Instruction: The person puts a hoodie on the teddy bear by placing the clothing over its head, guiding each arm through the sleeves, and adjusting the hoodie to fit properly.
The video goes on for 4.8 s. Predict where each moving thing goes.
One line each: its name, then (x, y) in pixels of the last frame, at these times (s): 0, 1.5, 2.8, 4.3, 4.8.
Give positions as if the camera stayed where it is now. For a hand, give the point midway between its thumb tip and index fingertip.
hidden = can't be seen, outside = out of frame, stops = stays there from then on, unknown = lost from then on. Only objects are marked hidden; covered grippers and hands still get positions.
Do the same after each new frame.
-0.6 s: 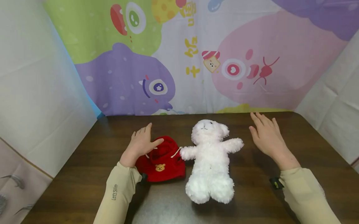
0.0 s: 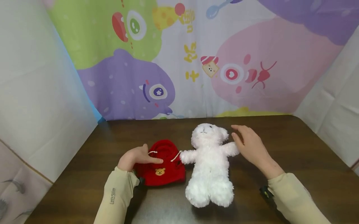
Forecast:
small red hoodie: (162, 164) (157, 160) (173, 144) (193, 135) (194, 137)
left hand: (154, 153) (159, 146) (169, 133) (177, 125) (176, 127)
right hand: (228, 129) (190, 144) (186, 141) (209, 128) (213, 130)

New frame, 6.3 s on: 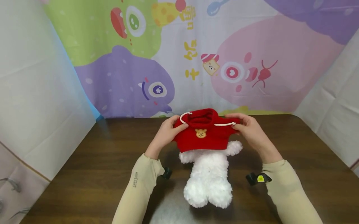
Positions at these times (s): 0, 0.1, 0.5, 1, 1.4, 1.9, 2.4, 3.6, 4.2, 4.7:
small red hoodie: (203, 131) (206, 132) (211, 137) (210, 137) (202, 143) (199, 145) (198, 145) (196, 140) (198, 135) (196, 128)
white teddy bear: (210, 166) (210, 166) (210, 166) (210, 166) (204, 179) (202, 181) (198, 179) stops
left hand: (184, 124) (187, 124) (194, 130) (195, 128) (190, 131) (187, 133) (183, 134) (187, 144) (182, 133) (179, 119)
right hand: (224, 120) (225, 120) (227, 130) (220, 132) (209, 139) (209, 140) (214, 129) (202, 135) (205, 121) (207, 117)

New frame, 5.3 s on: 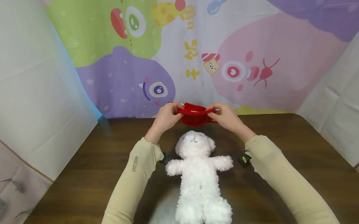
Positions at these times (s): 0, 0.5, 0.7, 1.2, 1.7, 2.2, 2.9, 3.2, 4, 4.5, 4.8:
small red hoodie: (195, 115) (195, 125) (194, 126) (192, 125) (193, 126) (194, 126) (203, 130) (201, 130) (198, 129) (194, 127) (192, 128)
white teddy bear: (200, 178) (200, 178) (200, 178) (200, 178) (201, 178) (201, 174) (203, 175) (206, 175) (213, 178) (215, 175) (215, 175)
left hand: (181, 112) (183, 131) (186, 133) (189, 137) (191, 137) (189, 134) (189, 134) (184, 133) (187, 141) (189, 137) (187, 136)
right hand: (204, 114) (201, 130) (203, 132) (207, 132) (207, 135) (208, 137) (204, 139) (200, 141) (198, 140) (200, 137) (201, 137)

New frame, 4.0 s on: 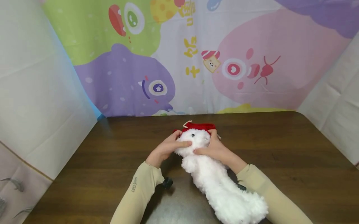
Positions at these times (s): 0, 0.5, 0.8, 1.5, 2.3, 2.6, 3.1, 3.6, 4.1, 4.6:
small red hoodie: (198, 127) (194, 125) (192, 126) (190, 129) (195, 127) (196, 126) (197, 126) (200, 125) (196, 130) (195, 134)
white teddy bear: (213, 176) (215, 174) (215, 173) (212, 174) (209, 177) (208, 177) (206, 177) (199, 176) stops
left hand: (187, 139) (189, 136) (187, 134) (188, 139) (179, 139) (176, 136) (182, 131) (188, 131) (187, 141) (182, 148)
right hand: (197, 139) (200, 135) (201, 135) (202, 137) (199, 137) (198, 137) (202, 138) (201, 139) (203, 142) (202, 145)

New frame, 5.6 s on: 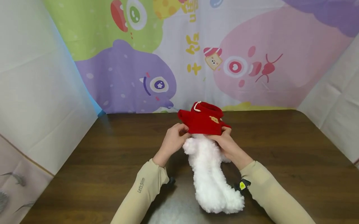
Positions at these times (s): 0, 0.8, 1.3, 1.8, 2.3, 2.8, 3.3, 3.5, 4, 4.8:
small red hoodie: (203, 120) (200, 118) (202, 121) (200, 122) (204, 127) (203, 133) (202, 133) (203, 133) (201, 133) (203, 126)
white teddy bear: (207, 163) (203, 158) (202, 160) (203, 157) (203, 161) (203, 166) (201, 165) (200, 165) (199, 165) (208, 163)
left hand: (188, 133) (189, 132) (192, 133) (192, 136) (194, 136) (187, 133) (189, 134) (189, 133) (188, 134) (187, 132)
right hand: (210, 129) (210, 129) (211, 134) (210, 129) (199, 136) (202, 146) (207, 137) (208, 134) (206, 133) (209, 124)

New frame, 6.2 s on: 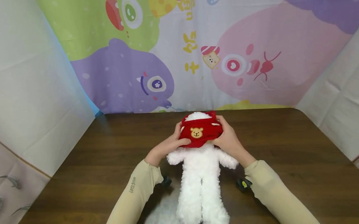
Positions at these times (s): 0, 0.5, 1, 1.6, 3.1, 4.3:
left hand: (185, 129) (186, 125) (184, 122) (183, 121) (186, 129) (183, 128)

